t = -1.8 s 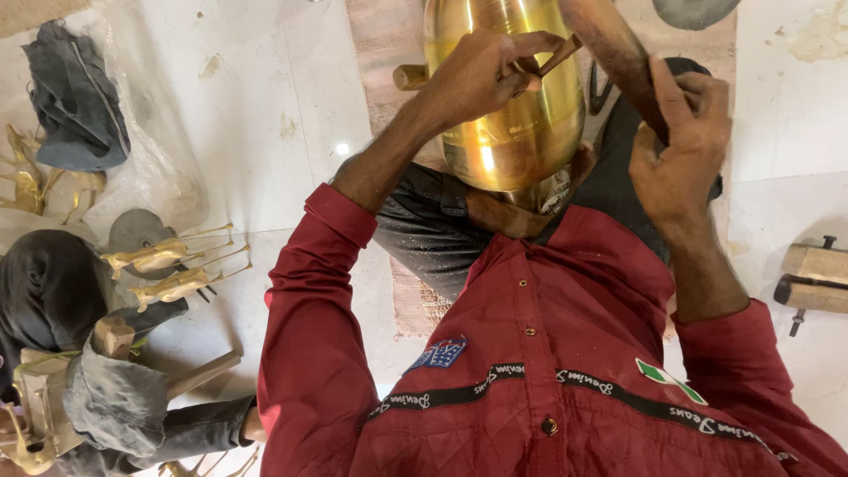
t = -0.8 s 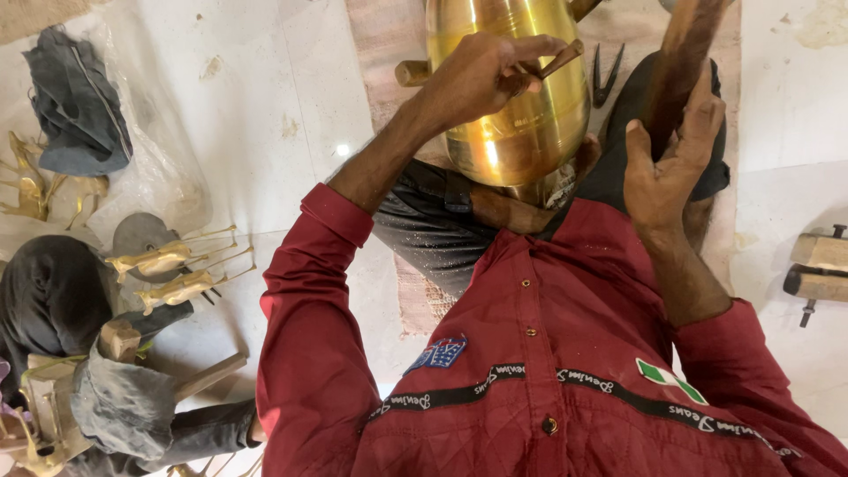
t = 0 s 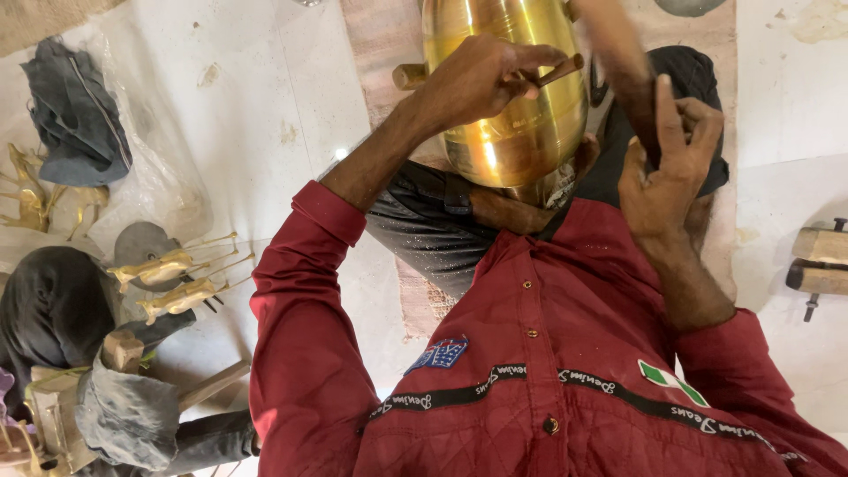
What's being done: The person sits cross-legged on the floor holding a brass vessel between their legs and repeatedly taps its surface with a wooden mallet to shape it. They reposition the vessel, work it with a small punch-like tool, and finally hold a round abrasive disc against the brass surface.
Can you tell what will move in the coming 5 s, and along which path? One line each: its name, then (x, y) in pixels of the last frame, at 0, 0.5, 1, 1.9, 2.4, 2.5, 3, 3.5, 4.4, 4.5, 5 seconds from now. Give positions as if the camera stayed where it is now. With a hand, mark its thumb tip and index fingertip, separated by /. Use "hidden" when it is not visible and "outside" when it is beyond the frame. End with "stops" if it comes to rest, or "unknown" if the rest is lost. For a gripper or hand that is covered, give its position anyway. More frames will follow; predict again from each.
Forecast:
wooden mallet stick: (625, 69) (663, 85) (675, 90) (658, 107) (664, 119) (624, 114) (591, 115) (576, 114) (645, 133) (644, 136) (657, 139)
small metal punch: (554, 74) (552, 80) (551, 87) (548, 99) (546, 103) (544, 105) (539, 110) (526, 115) (526, 118) stops
left hand: (537, 89)/(564, 54) (539, 93)/(566, 61) (526, 88)/(561, 72) (532, 99)/(563, 84) (529, 103)/(556, 90) (527, 103)/(554, 93) (520, 108)/(549, 93) (512, 114)/(543, 104) (514, 123)/(542, 105) (512, 121)/(542, 106) (516, 119)/(546, 111)
right hand: (641, 145)/(675, 89) (633, 150)/(675, 98) (626, 163)/(668, 109) (620, 168)/(665, 124) (620, 167)/(661, 123) (617, 166)/(649, 123) (610, 171)/(637, 128) (603, 171)/(634, 134) (606, 174)/(660, 148) (605, 175)/(656, 148) (607, 175)/(644, 142)

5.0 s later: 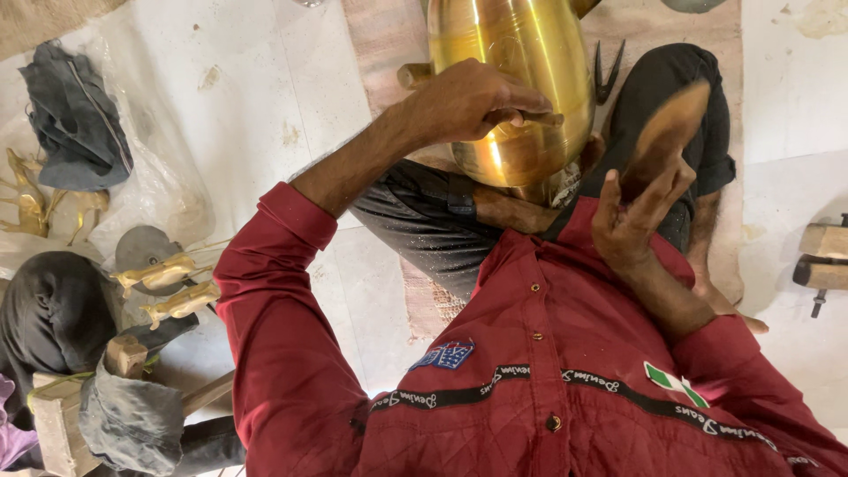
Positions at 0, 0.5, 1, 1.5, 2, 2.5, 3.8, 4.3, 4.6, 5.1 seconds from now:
wooden mallet stick: (662, 136) (631, 131) (611, 92) (591, 98) hidden hidden hidden hidden hidden hidden
small metal punch: (537, 118) (536, 117) (370, 73) (402, 137) (414, 111) (406, 97) (411, 142) (412, 135) (446, 127) (524, 91)
large brass vase: (511, 82) (511, 82) (511, 82) (511, 82) (509, 71) (509, 68) (506, 62) stops
grey abrasive disc: (692, 4) (692, 4) (692, 4) (692, 4) (692, 4) (692, 4) outside outside (560, 53) (505, 84)
left hand: (520, 118)/(551, 109) (524, 114)/(549, 109) (392, 82)/(371, 62) (412, 137)/(410, 130) (415, 110)/(425, 107) (399, 86)/(423, 97) (405, 143)/(421, 135) (418, 138)/(413, 126) (455, 140)/(456, 127) (529, 95)/(526, 78)
right hand: (612, 173)/(650, 140) (609, 173)/(641, 134) (613, 157)/(635, 99) (588, 108)/(586, 99) (586, 19)/(546, 29) (590, 55)/(567, 46) (616, 12)/outside outside (624, 49)/(631, 30) (561, 110)/(578, 77)

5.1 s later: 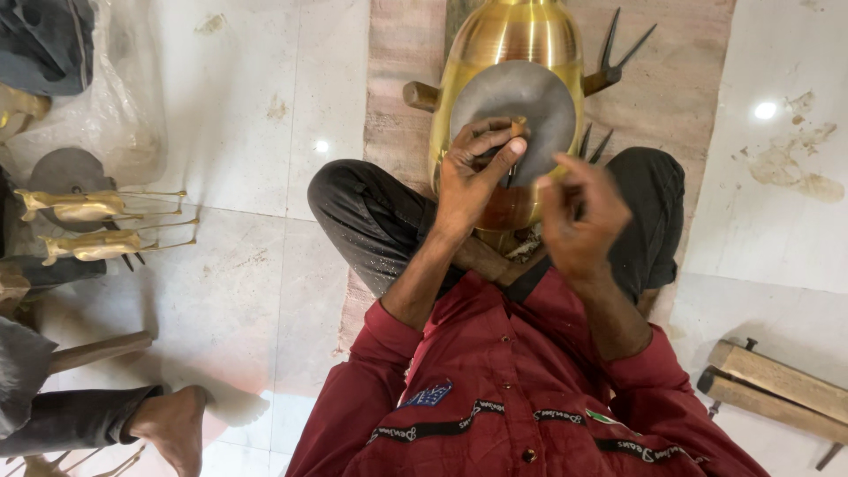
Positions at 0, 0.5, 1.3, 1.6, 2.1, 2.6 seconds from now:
small metal punch: (517, 143) (548, 157) (563, 151) (563, 136) (538, 134) (539, 132)
grey abrasive disc: (513, 122) (499, 153) (502, 155) (511, 125) (492, 139) (504, 148)
left hand: (520, 148)/(522, 133) (496, 154)/(461, 107) (524, 206)/(480, 105) (532, 181)/(491, 75) (485, 145)/(443, 112) (491, 125)/(475, 116)
right hand: (545, 172)/(567, 148) (539, 156)/(538, 151) (564, 154)/(562, 142) (565, 146)/(563, 124) (537, 148)/(537, 126) (538, 146)/(538, 127)

